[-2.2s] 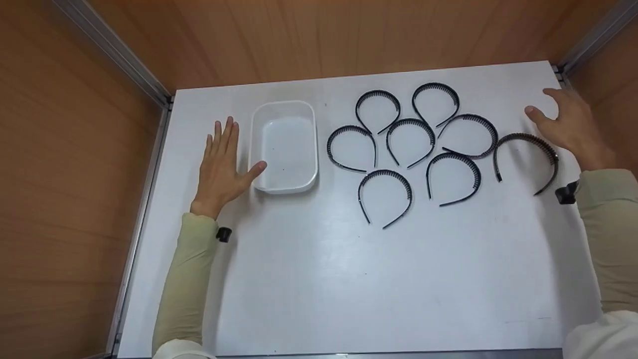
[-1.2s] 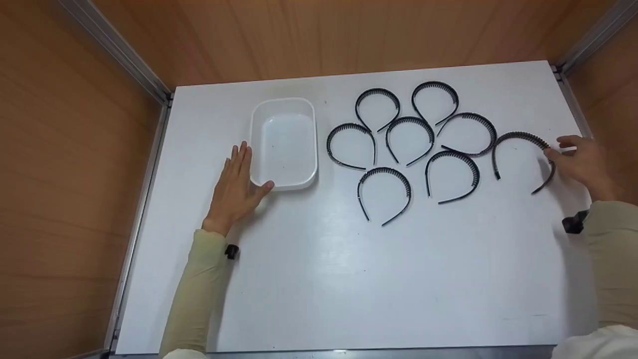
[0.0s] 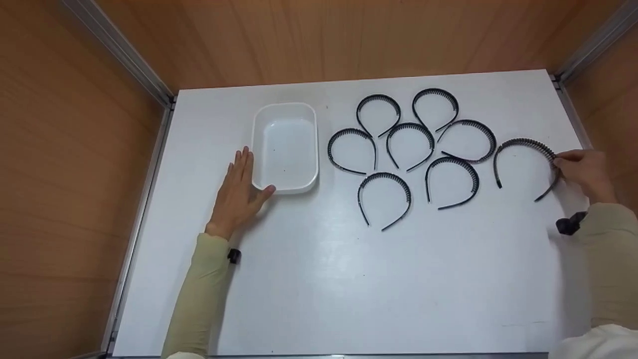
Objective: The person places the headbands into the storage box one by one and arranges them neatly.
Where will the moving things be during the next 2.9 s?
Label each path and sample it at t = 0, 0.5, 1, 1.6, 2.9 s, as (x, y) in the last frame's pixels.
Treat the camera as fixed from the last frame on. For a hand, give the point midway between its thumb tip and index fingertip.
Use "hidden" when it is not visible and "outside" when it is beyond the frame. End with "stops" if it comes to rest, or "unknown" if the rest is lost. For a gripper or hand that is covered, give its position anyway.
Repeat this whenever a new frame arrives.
black toothed headband: (526, 166) (523, 159) (519, 151) (489, 142) (425, 132)

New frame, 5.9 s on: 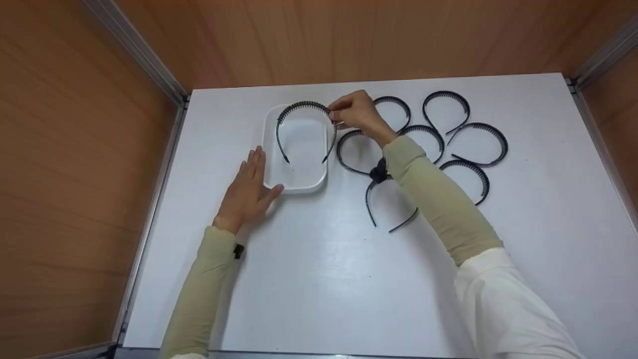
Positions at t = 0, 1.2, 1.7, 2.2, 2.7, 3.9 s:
black toothed headband: (306, 130) (295, 145) (293, 148) stops
right hand: (325, 113) (306, 125) (303, 128) (304, 127) (304, 126) (315, 120)

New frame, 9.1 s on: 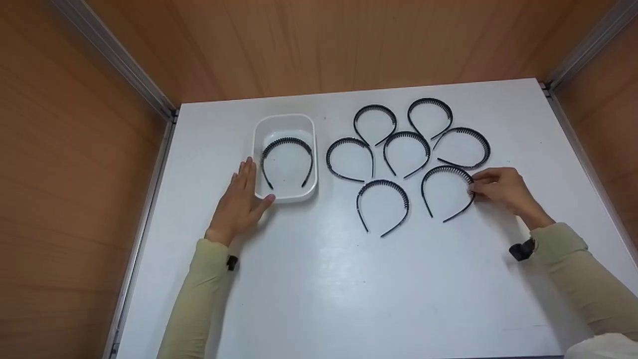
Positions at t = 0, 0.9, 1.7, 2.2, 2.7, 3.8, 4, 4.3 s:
black toothed headband: (448, 191) (444, 185) (428, 177) (419, 173) (411, 168) (380, 159) (373, 157) (363, 154)
right hand: (466, 184) (463, 176) (449, 167) (438, 163) (430, 159) (400, 147) (392, 144) (382, 142)

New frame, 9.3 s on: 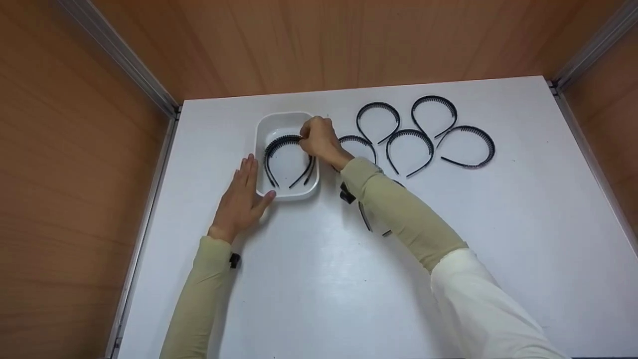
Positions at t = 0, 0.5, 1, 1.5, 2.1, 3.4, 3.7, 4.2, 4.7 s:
right hand: (296, 139) (298, 136) (317, 133) (341, 138) (368, 150) (401, 189) (401, 194) stops

